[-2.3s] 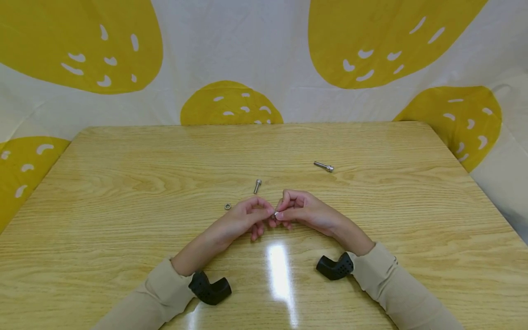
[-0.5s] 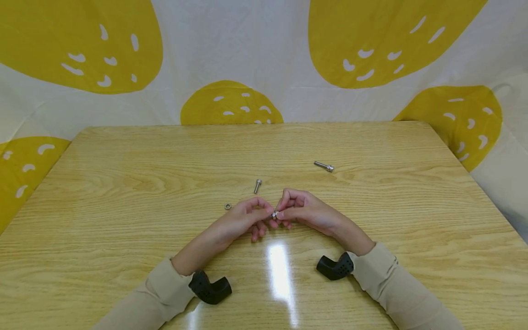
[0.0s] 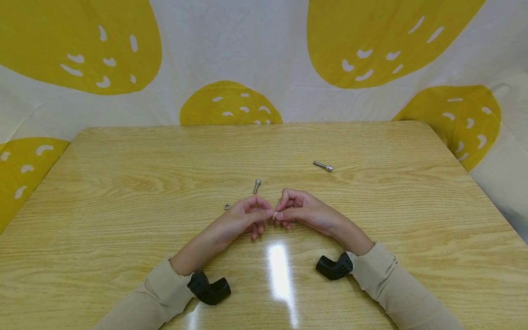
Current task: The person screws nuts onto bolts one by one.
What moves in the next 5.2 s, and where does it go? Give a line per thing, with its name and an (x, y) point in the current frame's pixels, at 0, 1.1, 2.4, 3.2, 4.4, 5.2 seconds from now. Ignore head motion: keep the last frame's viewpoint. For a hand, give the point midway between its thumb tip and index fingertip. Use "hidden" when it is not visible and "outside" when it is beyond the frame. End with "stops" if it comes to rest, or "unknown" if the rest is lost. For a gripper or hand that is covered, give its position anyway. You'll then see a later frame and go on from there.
silver socket-head bolt: (276, 215) (275, 215) (285, 193) (320, 176) (325, 177) (325, 177)
small silver hex nut: (274, 216) (274, 216) (289, 192) (323, 176) stops
left hand: (272, 215) (272, 215) (259, 199) (238, 194) (230, 200) (229, 207)
right hand: (278, 215) (278, 215) (294, 194) (326, 176) (261, 176) (256, 190)

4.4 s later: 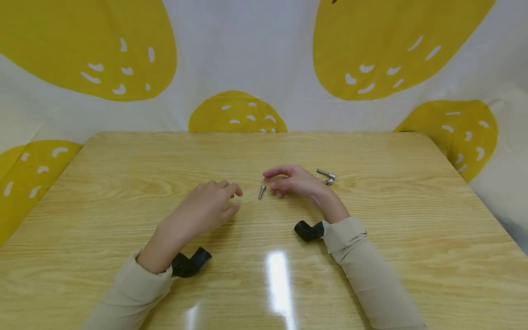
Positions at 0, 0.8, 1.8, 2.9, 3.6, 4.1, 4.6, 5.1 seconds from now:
silver socket-head bolt: (262, 192) (261, 193) (275, 188) (269, 186) (264, 183) (258, 183) stops
small silver hex nut: hidden hidden (236, 209) hidden (246, 188) (251, 184) stops
left hand: (238, 202) (236, 209) (236, 213) (233, 217) (245, 185) (248, 182) stops
right hand: (266, 181) (261, 194) (279, 185) (275, 184) (271, 181) (267, 182) stops

